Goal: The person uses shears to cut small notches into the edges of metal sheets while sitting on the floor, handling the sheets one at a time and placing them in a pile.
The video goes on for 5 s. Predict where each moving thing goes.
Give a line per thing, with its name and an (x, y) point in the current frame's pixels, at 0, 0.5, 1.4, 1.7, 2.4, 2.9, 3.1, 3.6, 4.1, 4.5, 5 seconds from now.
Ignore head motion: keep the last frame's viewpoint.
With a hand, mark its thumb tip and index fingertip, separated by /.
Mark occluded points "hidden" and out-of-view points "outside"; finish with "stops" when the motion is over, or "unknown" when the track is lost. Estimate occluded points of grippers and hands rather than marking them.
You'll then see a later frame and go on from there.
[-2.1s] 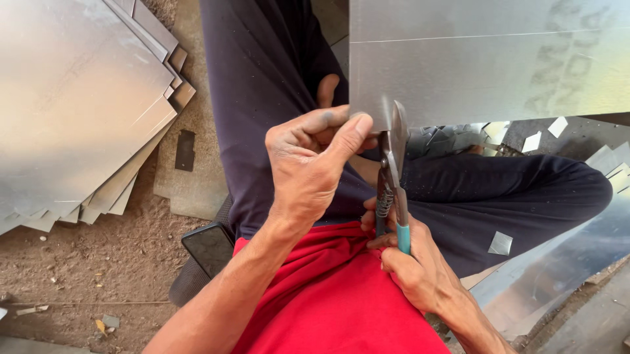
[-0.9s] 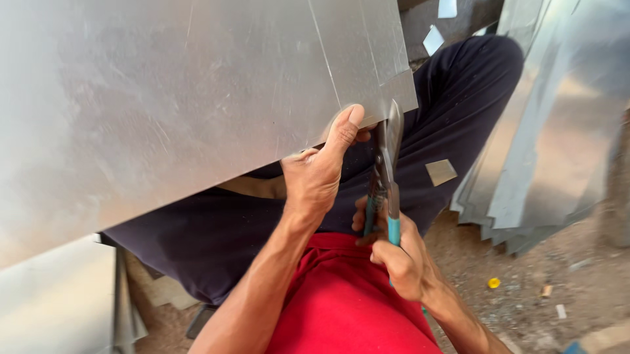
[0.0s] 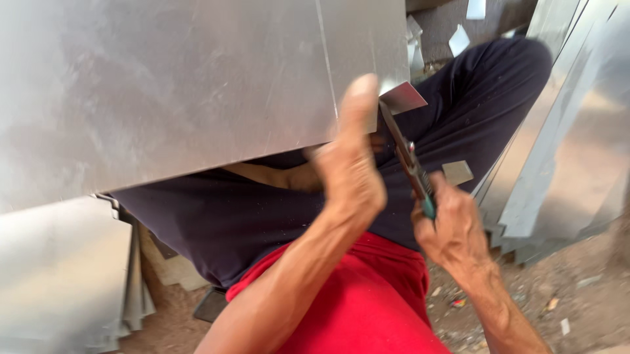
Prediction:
metal shears with teal handles: (408, 162) (390, 186) (264, 179) (271, 181) (389, 175) (389, 166) (381, 167) (374, 186) (294, 174) (301, 167) (321, 178)
large silver metal sheet: (197, 87) (162, 86) (176, 70) (186, 75) (208, 81) (222, 83) (188, 81) (219, 72) (247, 54) (241, 58) (264, 63)
left hand: (373, 97)/(368, 95) outside/(32, 181) (155, 169)/(162, 153) (110, 116)/(147, 139) (358, 113)/(362, 104) (363, 113)/(364, 103) (332, 99)/(325, 98) (159, 150)/(164, 139) (206, 146)/(212, 138) (206, 145)/(211, 134) (161, 88)/(198, 128)
right hand: (425, 209)/(424, 200) (394, 233)/(388, 235) (282, 245)/(268, 221) (288, 233)/(289, 234) (378, 239)/(360, 200) (380, 217)/(375, 218) (398, 211)/(394, 210) (376, 236)/(364, 232) (313, 243)/(291, 204) (313, 224)/(307, 222) (351, 226)/(346, 222)

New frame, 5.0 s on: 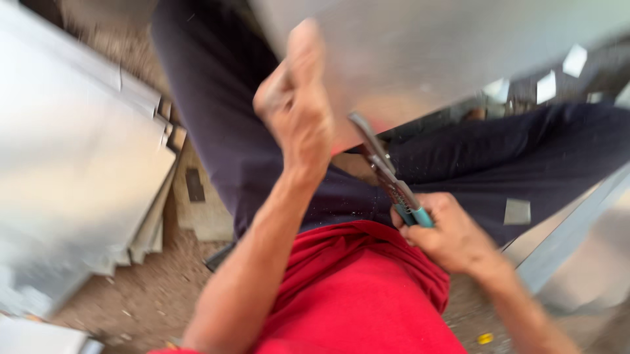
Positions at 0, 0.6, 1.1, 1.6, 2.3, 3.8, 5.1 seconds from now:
metal shears with teal handles: (389, 177) (466, 174) (456, 172) (457, 197) (200, 251) (374, 188) (449, 214)
large silver metal sheet: (423, 49) (360, 53) (352, 50) outside outside hidden hidden
large silver metal sheet: hidden hidden hidden outside outside outside (290, 33)
left hand: (308, 40)/(315, 93) (482, 112)/(479, 103) (472, 119)/(471, 110) (452, 113)/(430, 81) outside (291, 135)/(298, 123) (415, 118)/(405, 138)
right hand: (411, 231)/(402, 226) (444, 230)/(429, 189) (437, 213)/(432, 209) (439, 236)/(427, 227) (231, 285)/(216, 281) (394, 264)/(361, 223) (432, 270)/(413, 229)

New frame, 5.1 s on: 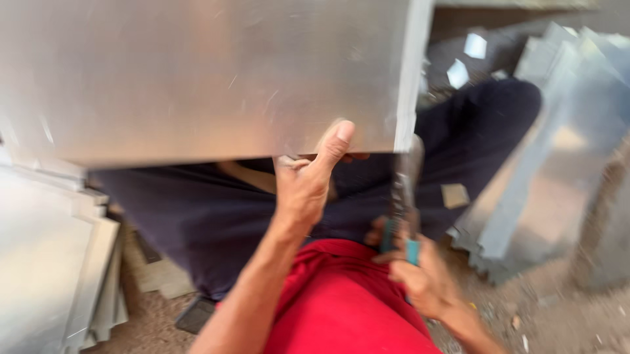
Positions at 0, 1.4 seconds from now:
metal shears with teal handles: (404, 208) (397, 191)
large silver metal sheet: (212, 77) (206, 90)
left hand: (338, 131)/(337, 151) (82, 177)/(107, 149)
right hand: (397, 266)/(376, 229) (406, 238)/(401, 234)

